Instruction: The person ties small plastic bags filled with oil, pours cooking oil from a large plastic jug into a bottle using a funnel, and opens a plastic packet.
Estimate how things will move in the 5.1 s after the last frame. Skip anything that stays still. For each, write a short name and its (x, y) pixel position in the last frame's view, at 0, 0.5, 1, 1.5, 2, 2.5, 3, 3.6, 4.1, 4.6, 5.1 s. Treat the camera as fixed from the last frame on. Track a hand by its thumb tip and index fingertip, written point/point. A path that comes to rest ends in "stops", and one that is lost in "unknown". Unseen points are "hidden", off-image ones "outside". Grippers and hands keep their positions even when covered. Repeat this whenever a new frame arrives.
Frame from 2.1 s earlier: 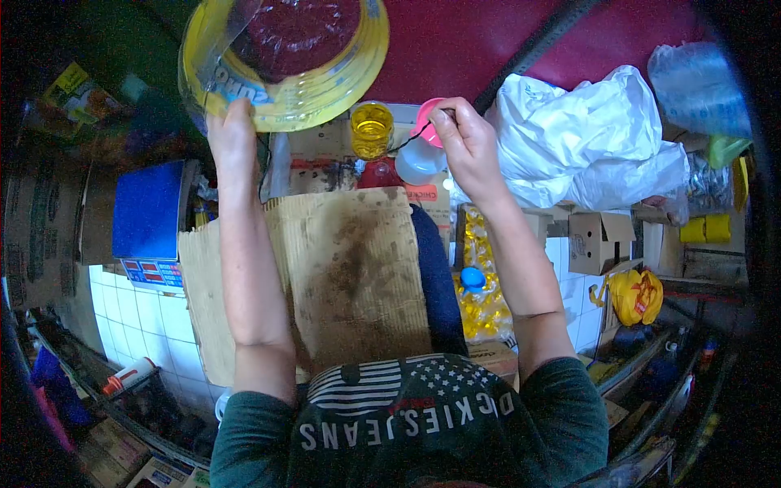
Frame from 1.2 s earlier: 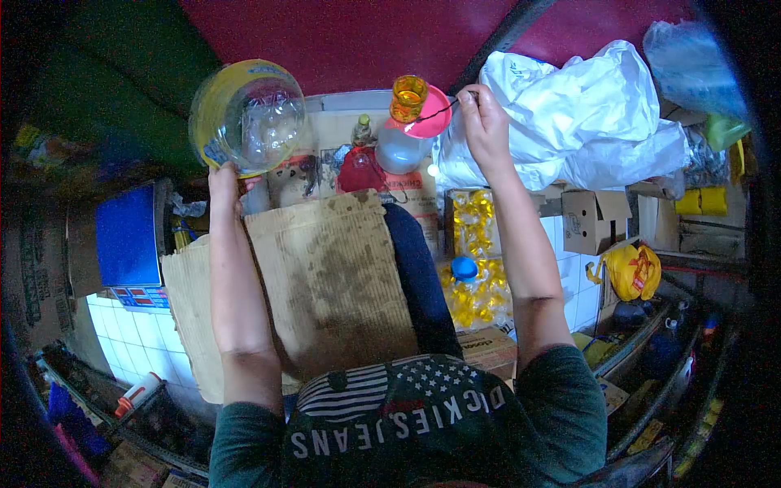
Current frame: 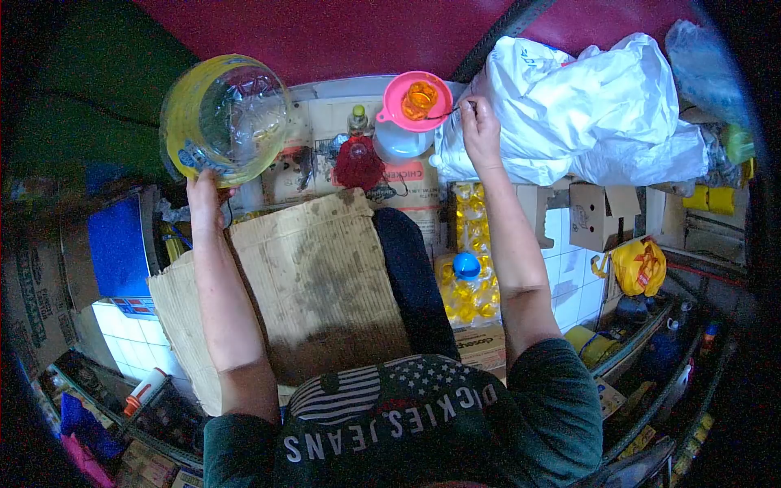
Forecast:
large cut plastic jug with yellow label: (228, 120) (226, 120) (226, 121) (225, 121) (225, 121) (226, 121) (234, 120) (278, 139) (273, 129) (233, 134) (218, 134)
left hand: (211, 167)/(210, 157) (210, 169)/(211, 158) (210, 171)/(211, 159) (210, 170)/(210, 160) (210, 170)/(210, 159) (210, 170)/(211, 160) (218, 170)/(219, 159) (269, 176)/(272, 167) (266, 170)/(240, 161) (255, 186)/(230, 171) (239, 206)/(232, 173)
right hand: (463, 105)/(464, 104) (462, 105)/(465, 105) (463, 105)/(466, 104) (463, 104)/(466, 102) (465, 103)/(470, 97) (490, 103)/(478, 93) (536, 183)/(550, 165) (342, 256)/(336, 223) (340, 254)/(344, 212) (243, 223)/(249, 174) (226, 231)/(217, 208)

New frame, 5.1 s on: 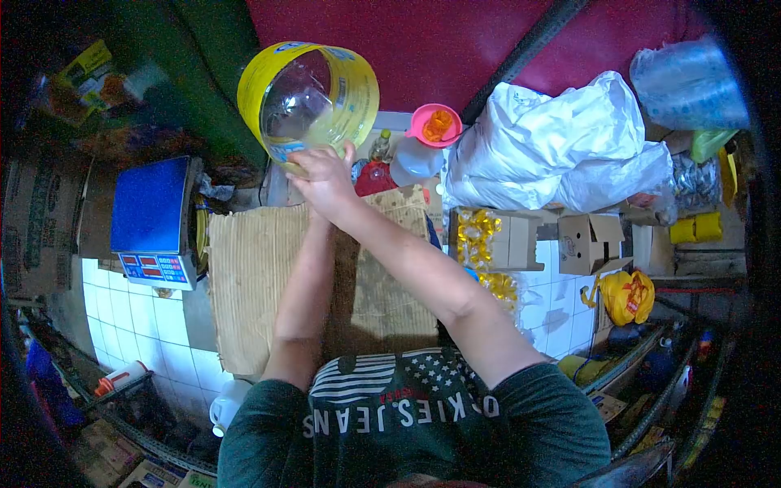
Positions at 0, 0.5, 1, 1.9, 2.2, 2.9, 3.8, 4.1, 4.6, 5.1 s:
large cut plastic jug with yellow label: (309, 104) (301, 93) (303, 98) (327, 82) (369, 67) (428, 60) (443, 62) (447, 59) (452, 59) (458, 59)
left hand: (311, 157)/(304, 139) (304, 152)/(309, 132) (275, 154)/(300, 128) (272, 149)/(302, 107) (299, 126)/(323, 90) (371, 92)/(371, 68) (395, 75)/(395, 56) (399, 70)/(400, 51) (409, 63)/(406, 46) (418, 58)/(414, 40)
right hand: (291, 179)/(291, 158) (288, 171)/(281, 162) (329, 170)/(316, 164) (382, 161)/(389, 156) (428, 144)/(436, 138) (467, 128)/(471, 125) (467, 136)/(469, 124) stops

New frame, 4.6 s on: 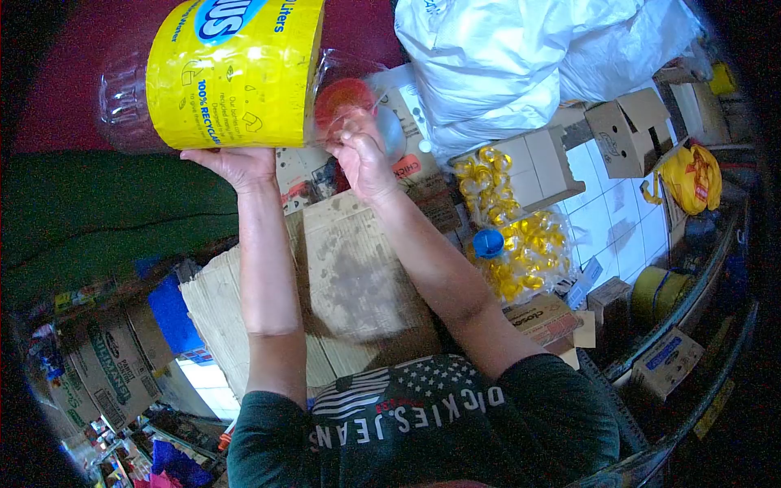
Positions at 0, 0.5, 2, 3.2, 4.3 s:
large cut plastic jug with yellow label: (239, 77) (240, 73) (222, 84) (240, 183) (270, 179)
oil-stained cardboard sheet: (317, 295) (317, 295) (317, 295) (287, 360) (282, 343)
left hand: (182, 158)/(204, 100) (177, 152)/(199, 92) (179, 173)/(194, 109) (283, 247)/(287, 243) (262, 268)/(250, 251)
right hand: (344, 133)/(342, 106) (344, 135)/(341, 107) (328, 142)/(322, 109) (266, 194)/(267, 175) (268, 208)/(277, 170)

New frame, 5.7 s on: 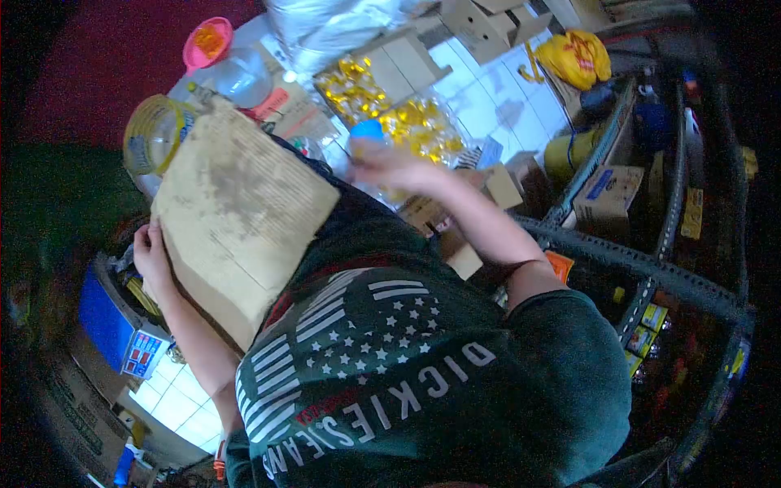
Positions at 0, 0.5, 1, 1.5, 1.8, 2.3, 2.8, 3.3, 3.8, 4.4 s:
oil-stained cardboard sheet: (238, 217) (220, 216) (211, 216) (210, 217) (215, 226) stops
white plastic packet with red print: hidden (452, 220) (445, 222) (450, 219) (477, 211) (426, 175) (367, 130) stops
left hand: (152, 222)/(151, 226) (153, 216)/(146, 216) (145, 228)/(139, 223) (148, 224)/(138, 215) (145, 199)/(132, 184) (417, 205)/(432, 122) (366, 142)/(366, 110) (361, 152)/(362, 117) (367, 161)/(367, 132) (368, 156)/(366, 135)
right hand: (357, 178)/(357, 144) (487, 214)/(481, 210) (464, 206)/(467, 198) (465, 207)/(466, 198) (496, 208)/(498, 206) (480, 200)/(472, 190) (413, 156)/(413, 136) (392, 140)/(378, 121) (384, 145)/(367, 127) (446, 73)/(442, 65)

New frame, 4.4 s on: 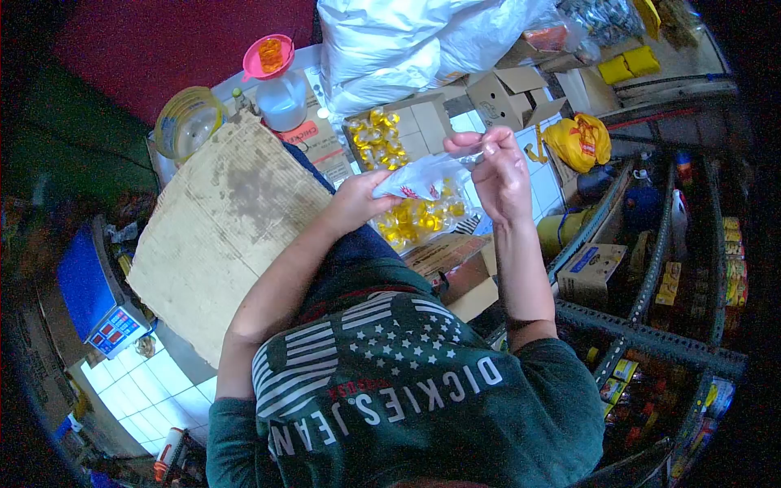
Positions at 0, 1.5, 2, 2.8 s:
white plastic packet with red print: (415, 182) (482, 278) hidden hidden
small clear plastic bag: hidden hidden (536, 234) (204, 106)
left hand: (399, 201)/(401, 183) (178, 146)/(178, 134) (186, 151)/(189, 138) (184, 109)/(209, 87)
right hand: (486, 147)/(485, 141) (493, 276)/(490, 274) (528, 188)/(525, 189) (305, 19)/(256, 35)

